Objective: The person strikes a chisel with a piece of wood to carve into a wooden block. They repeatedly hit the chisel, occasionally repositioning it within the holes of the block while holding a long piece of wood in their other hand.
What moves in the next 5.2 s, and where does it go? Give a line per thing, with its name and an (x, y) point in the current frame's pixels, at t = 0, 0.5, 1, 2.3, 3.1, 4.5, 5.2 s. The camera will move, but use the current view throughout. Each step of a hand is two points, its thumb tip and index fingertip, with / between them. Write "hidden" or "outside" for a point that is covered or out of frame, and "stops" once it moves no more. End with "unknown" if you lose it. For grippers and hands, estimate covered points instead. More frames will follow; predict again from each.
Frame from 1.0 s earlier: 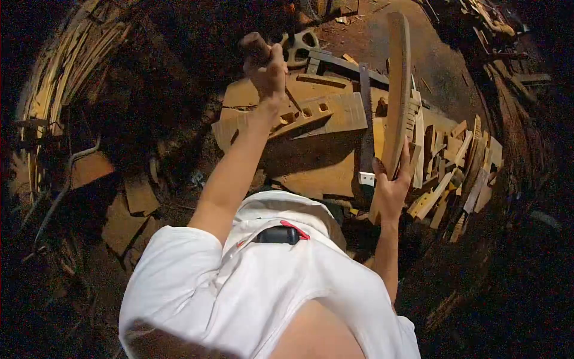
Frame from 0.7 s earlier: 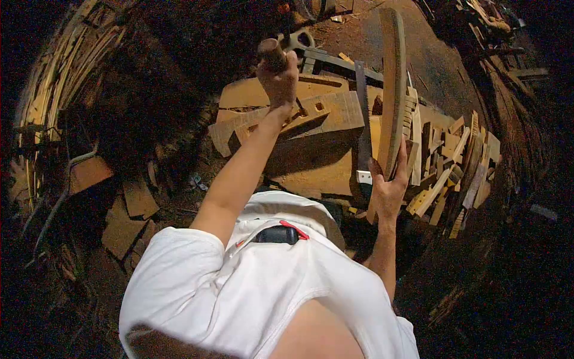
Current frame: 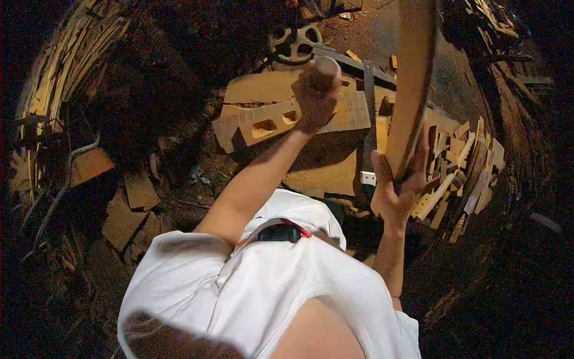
wooden-handled chisel: (321, 88) (333, 97) (339, 90) (287, 74) (281, 80) (269, 91) (286, 82)
long wooden stick: (411, 90) (362, 73) (416, 75) (391, 119) (379, 120) (351, 99) (351, 96)
left hand: (335, 74)/(324, 64) (356, 92)/(349, 74) (377, 94)/(362, 70) (285, 38)/(282, 46) (278, 48)/(270, 54) (250, 66)/(252, 70) (299, 56)/(292, 60)
right hand: (375, 150)/(418, 118) (374, 145)/(409, 104) (392, 141)/(409, 97) (375, 163)/(398, 136) (360, 163)/(389, 140) (348, 163)/(379, 126) (349, 169)/(379, 135)

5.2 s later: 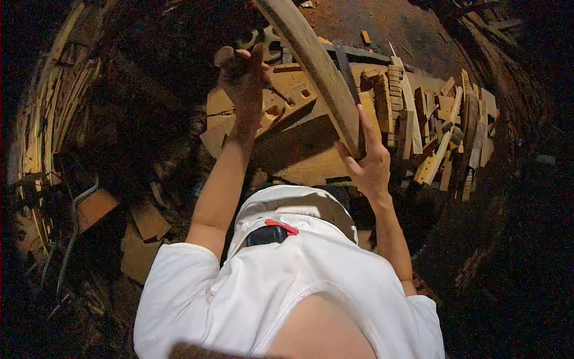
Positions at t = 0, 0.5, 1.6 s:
wooden-handled chisel: (254, 78) (263, 81) (249, 106)
left hand: (260, 50)/(254, 56) (276, 55)/(269, 63) (242, 86)/(239, 91)
right hand: (340, 149)/(361, 106) (343, 146)/(365, 104) (333, 141)/(352, 93)

